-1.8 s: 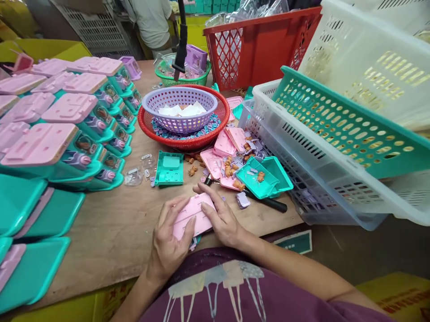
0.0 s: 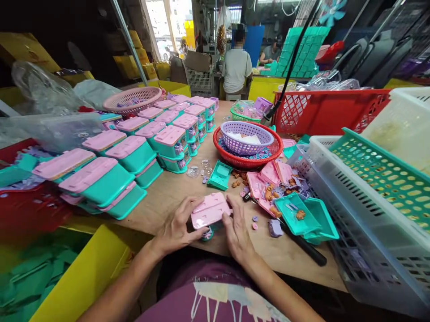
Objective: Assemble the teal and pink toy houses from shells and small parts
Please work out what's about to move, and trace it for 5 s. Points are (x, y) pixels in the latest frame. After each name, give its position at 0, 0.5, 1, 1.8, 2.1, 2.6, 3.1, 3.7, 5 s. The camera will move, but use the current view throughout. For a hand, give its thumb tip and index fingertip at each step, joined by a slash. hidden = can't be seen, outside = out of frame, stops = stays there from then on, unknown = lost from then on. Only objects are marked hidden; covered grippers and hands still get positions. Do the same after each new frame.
teal toy house with pink roof: (210, 213) (163, 173) (160, 177) stops
teal house shell with tab: (220, 175) (220, 173) (220, 202) (221, 213) (222, 213) (239, 211) (240, 228) (218, 207) (214, 205)
teal ribbed house shell: (296, 215) (296, 215) (296, 215) (272, 183) (232, 171) (236, 180) (235, 181) (190, 198) (186, 197)
small orange toy figure: (300, 215) (300, 215) (300, 215) (274, 187) (233, 175) (236, 181) hidden hidden hidden
left hand: (204, 226)/(205, 199) (174, 180)/(164, 167) (235, 180)/(239, 173) (268, 164)/(258, 168) (230, 156)/(224, 158) (237, 180)/(236, 163) (231, 195)/(244, 165) (196, 198)/(197, 180) (181, 198)/(186, 183)
right hand: (225, 215)/(226, 198) (211, 192)/(213, 178) (217, 218)/(221, 215) (225, 233)/(228, 230) (226, 233)/(225, 230) (257, 214)/(250, 220) (262, 210)/(255, 219) (233, 232)/(233, 230) (219, 225)/(210, 183)

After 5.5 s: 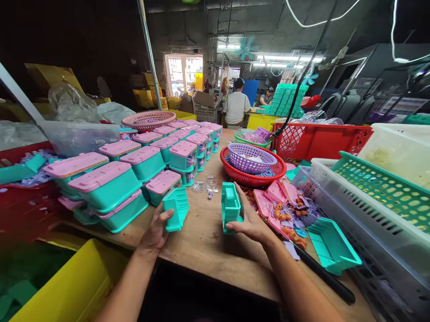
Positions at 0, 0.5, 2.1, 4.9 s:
teal ribbed house shell: (176, 208) (197, 201) (211, 208) (214, 212)
left hand: (172, 209)/(175, 195) (186, 201)/(196, 188) (216, 227)/(203, 184) (215, 221)/(205, 191)
right hand: (226, 225)/(234, 183) (247, 219)/(229, 197) unknown

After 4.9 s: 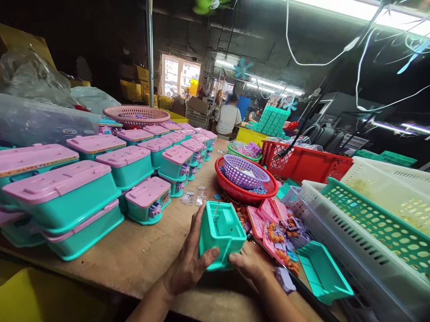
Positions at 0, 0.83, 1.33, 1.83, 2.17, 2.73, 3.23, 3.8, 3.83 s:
left hand: (214, 247)/(202, 206) (214, 235)/(205, 205) (218, 231)/(213, 208) (219, 232)/(208, 206) (221, 234)/(206, 207) (226, 238)/(206, 205) (222, 237)/(205, 206) stops

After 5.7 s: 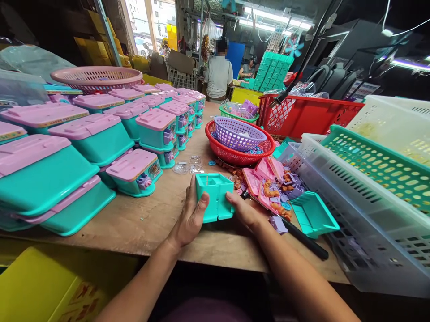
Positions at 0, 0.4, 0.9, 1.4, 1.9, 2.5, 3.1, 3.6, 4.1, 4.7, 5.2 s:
teal house shell with tab: (224, 197) (227, 196) (224, 196) (220, 201) (214, 207) (229, 189) (227, 206) (225, 208) (222, 204) (221, 216) (223, 217)
teal ribbed house shell: (206, 197) (207, 196) (206, 196) (209, 193) (199, 201) (202, 211) (212, 201) (204, 205) (227, 188) (195, 219) (196, 218)
left hand: (205, 192)/(198, 174) (207, 193)/(197, 174) (210, 196)/(196, 175) (212, 202)/(203, 176) (213, 224)/(195, 197) (215, 228)/(210, 204) (225, 222)/(215, 186) (220, 219)/(209, 198) (220, 228)/(199, 188) (208, 233)/(196, 191) (211, 233)/(196, 190)
right hand: (224, 192)/(213, 179) (227, 192)/(212, 182) (223, 193)/(209, 187) unknown

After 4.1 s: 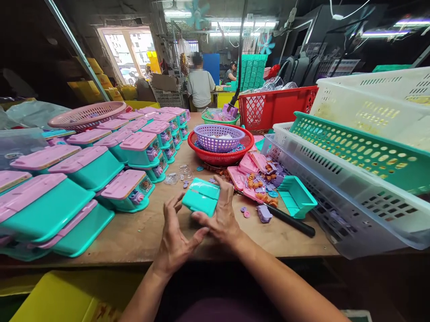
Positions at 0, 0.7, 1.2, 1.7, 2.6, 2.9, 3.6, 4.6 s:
teal house shell with tab: (200, 203) (200, 213) (202, 213) (204, 213) (209, 217) (211, 217) (205, 212) (193, 222)
teal ribbed house shell: (204, 189) (180, 220) (180, 219) (184, 220) (189, 218) (192, 218) (190, 204) (190, 210)
left hand: (203, 224)/(181, 193) (191, 230)/(180, 196) (194, 230)/(180, 196) (198, 231)/(184, 195) (180, 227)/(186, 194) (191, 221)/(189, 196) (212, 231)/(181, 197) (205, 233)/(192, 199)
right hand: (198, 208)/(213, 177) (191, 226)/(191, 191) (193, 227)/(194, 190) (204, 219)/(190, 191) (211, 193)/(195, 187) (214, 196)/(197, 189) (207, 197)/(206, 187) (167, 245)/(187, 209)

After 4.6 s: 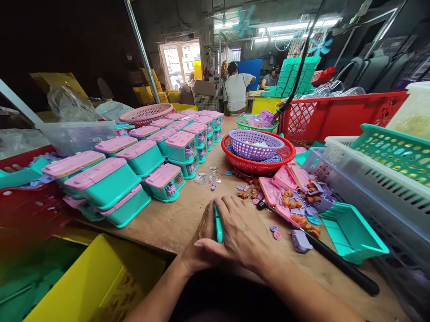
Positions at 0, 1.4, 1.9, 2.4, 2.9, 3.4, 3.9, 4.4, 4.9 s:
teal house shell with tab: (220, 227) (245, 226) (239, 230) (243, 231) (245, 230) (240, 230) (242, 229) (247, 231) (236, 224)
teal ribbed house shell: (216, 213) (225, 225) (222, 229) (226, 229) (228, 230) (222, 229) (225, 229) (229, 230) (219, 217)
left hand: (228, 241)/(220, 202) (234, 214)/(226, 200) (220, 204)/(231, 201) (229, 230)/(226, 197) (230, 239)/(227, 203) (223, 237)/(221, 202) (226, 237)/(222, 202) (231, 237)/(228, 202) (215, 217)/(218, 194)
right hand: (193, 243)/(214, 212) (252, 202)/(241, 195) (247, 205)/(232, 197) (253, 228)/(245, 203) (257, 232)/(245, 207) (255, 232)/(241, 207) (255, 234)/(244, 207) (264, 230)/(247, 205) (250, 207)/(236, 196)

